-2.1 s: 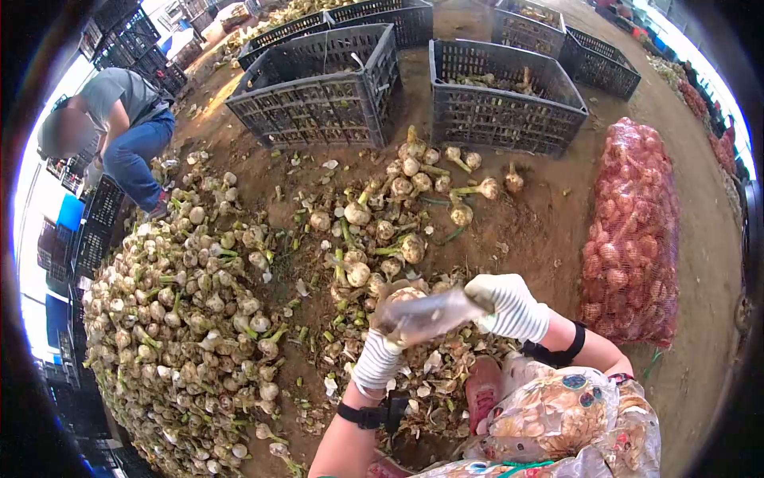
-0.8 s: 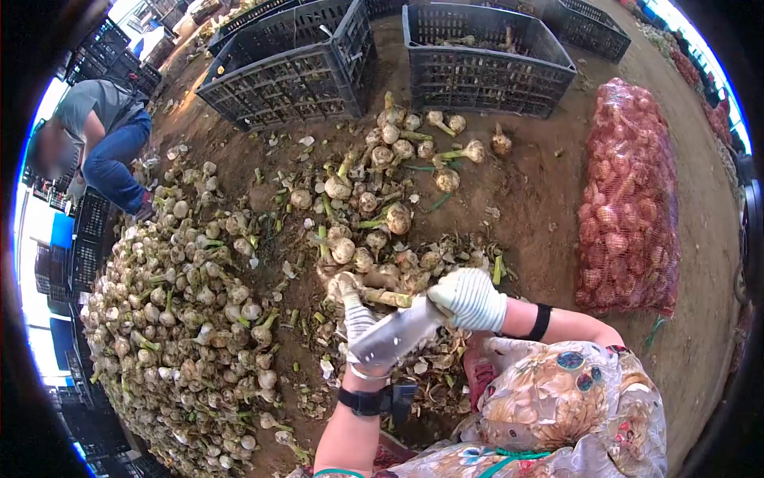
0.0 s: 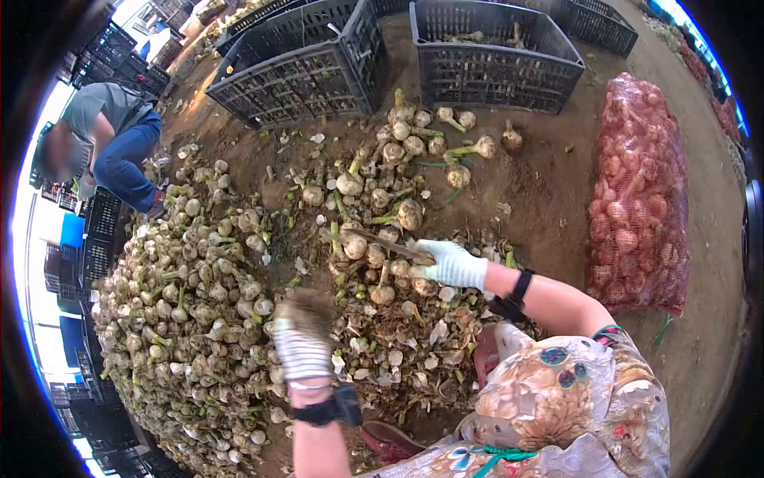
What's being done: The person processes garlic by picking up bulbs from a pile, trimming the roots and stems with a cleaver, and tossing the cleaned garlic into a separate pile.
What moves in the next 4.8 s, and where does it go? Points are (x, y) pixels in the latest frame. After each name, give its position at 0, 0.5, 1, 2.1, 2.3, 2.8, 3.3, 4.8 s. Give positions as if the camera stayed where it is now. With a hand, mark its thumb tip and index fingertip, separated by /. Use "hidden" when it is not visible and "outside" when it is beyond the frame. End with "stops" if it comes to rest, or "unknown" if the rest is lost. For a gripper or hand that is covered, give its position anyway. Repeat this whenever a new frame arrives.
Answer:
steel cleaver: (388, 245) (410, 359) (411, 334) (399, 321) (412, 292) (439, 276) (395, 316) (410, 329)
soil-covered garlic bulb: (382, 294) (403, 285) (408, 303) (371, 294) (322, 296) hidden hidden hidden
garlic bulb with stalk: hidden hidden hidden hidden hidden (358, 283) (389, 299) (410, 293)
left hand: (279, 303)/(300, 293) (427, 315)/(432, 298) (408, 323)/(419, 301) (378, 273)/(396, 267) (341, 296)/(327, 288) (370, 299)/(368, 279) (408, 315)/(405, 299) (394, 324)/(420, 304)
right hand: (414, 273)/(413, 254) (447, 336)/(444, 324) (460, 308)/(461, 301) (447, 300)/(450, 294) (455, 289)/(460, 280) (467, 288)/(473, 275) (445, 305)/(449, 299) (464, 304)/(467, 297)

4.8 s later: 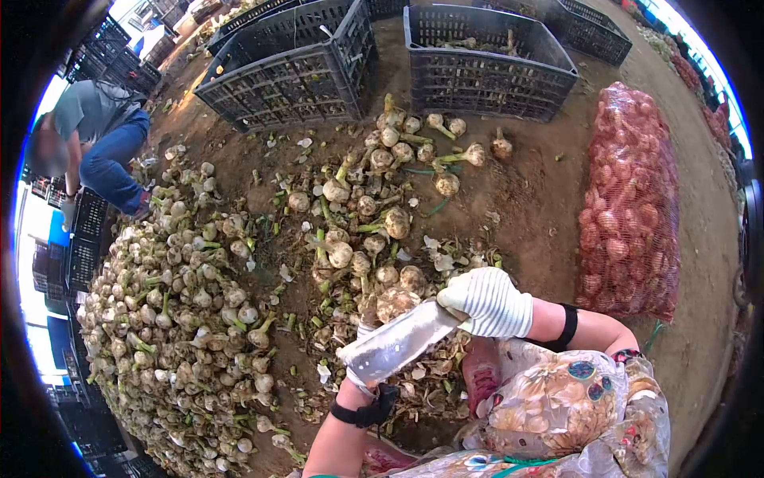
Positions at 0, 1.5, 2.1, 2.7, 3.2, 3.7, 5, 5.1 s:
steel cleaver: (398, 342) (419, 258) (367, 277) (391, 323) (397, 341) (414, 331) (435, 260) (414, 282)
garlic bulb with stalk: (398, 305) (341, 322) hidden hidden hidden hidden hidden hidden
large garlic bulb: (413, 278) (413, 278) (413, 278) (411, 293) (409, 306) (427, 311) (359, 305) (355, 294)
left hand: (381, 337)/(408, 316) (342, 299)/(365, 305) (359, 341)/(352, 330) (421, 319)/(423, 301) (403, 336)/(402, 313) (418, 341)/(418, 317) (360, 299)/(365, 279) (360, 296)/(356, 273)
right hand: (453, 317)/(457, 310) (447, 279)/(452, 274) (407, 295)/(406, 273) (430, 329)/(430, 307) (449, 324)/(453, 316) (459, 299)/(465, 293) (463, 282)/(470, 272) (451, 295)/(457, 283)

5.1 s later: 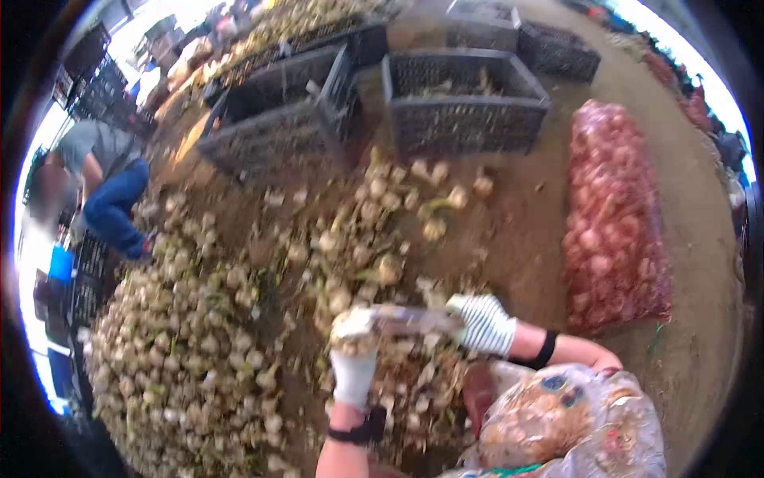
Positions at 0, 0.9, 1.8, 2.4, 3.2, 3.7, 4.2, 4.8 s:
steel cleaver: (408, 320) (383, 356) (421, 310) (379, 355) (440, 300) (387, 354) (416, 293) (372, 287)
large garlic bulb: (355, 329) (331, 346) hidden hidden hidden hidden hidden hidden
garlic bulb with stalk: hidden hidden hidden (378, 333) (390, 350) (363, 338) (175, 322) hidden
small garlic bulb: (390, 317) (390, 317) (390, 317) (390, 317) (390, 317) (390, 317) (390, 317) (377, 344)
left hand: (361, 335)/(355, 316) (358, 334)/(378, 330) (372, 350)/(372, 331) (377, 344)/(379, 324) (408, 358)/(388, 328) (367, 327)/(376, 319) (185, 346)/(203, 323) (389, 363)/(365, 330)
right hand: (443, 328)/(448, 318) (424, 334)/(426, 325) (447, 324)/(451, 307) (428, 345)/(431, 336) (465, 305)/(470, 300) (429, 340)/(431, 334) (443, 305)/(450, 298) (383, 338)/(381, 326)

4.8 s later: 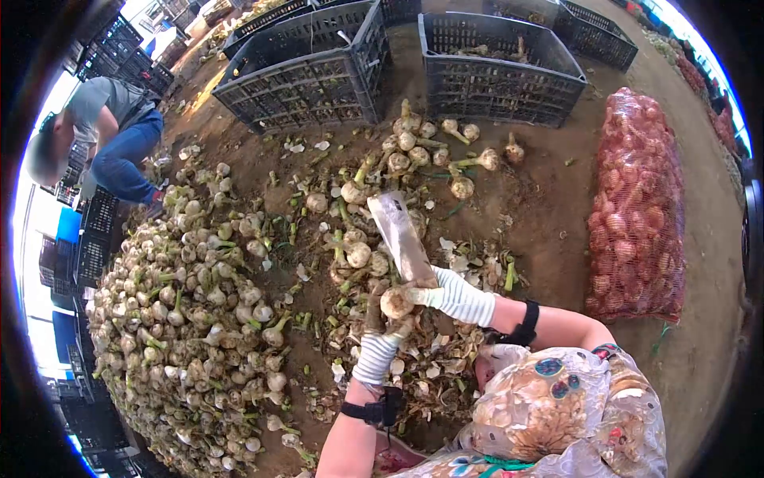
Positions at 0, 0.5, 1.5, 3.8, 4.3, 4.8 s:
steel cleaver: (400, 239) (415, 334) (405, 319) (457, 264) (404, 328) (453, 272)
small garlic bulb: (396, 302) (413, 302) (381, 309) hidden hidden hidden
garlic bulb with stalk: hidden hidden hidden (399, 302) (379, 306) (276, 261)
left hand: (410, 323)/(387, 286) (417, 324)/(419, 305) (378, 304)/(392, 293) (397, 294)/(402, 283) (423, 311)/(420, 301) (291, 265)/(270, 252)
right hand: (408, 296)/(405, 283) (467, 308)/(471, 302) (451, 301)/(451, 297) (479, 278)/(484, 272) (451, 308)/(452, 302) (476, 282)/(484, 277)

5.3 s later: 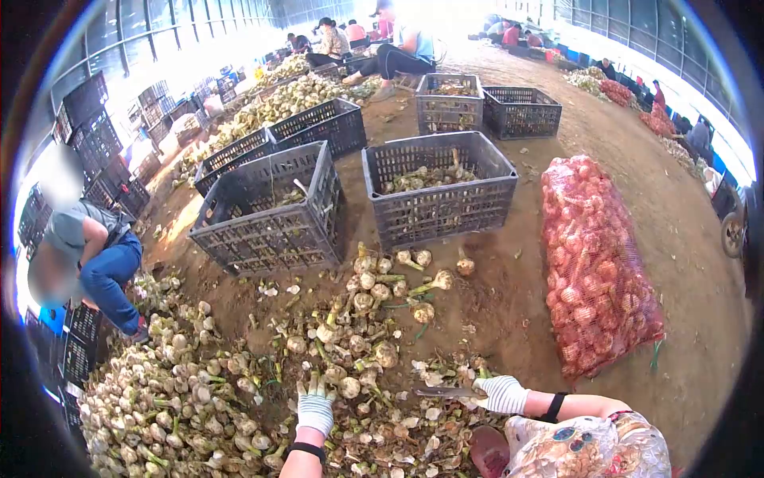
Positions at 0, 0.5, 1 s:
steel cleaver: (446, 392) (439, 394) (399, 431)
garlic bulb with stalk: (343, 410) (354, 417) (369, 414)
left hand: (330, 412)/(330, 391) (368, 423)/(357, 406) (381, 424)/(385, 410)
right hand: (471, 402)/(477, 392) (460, 406)/(466, 394) (435, 421)/(436, 414)

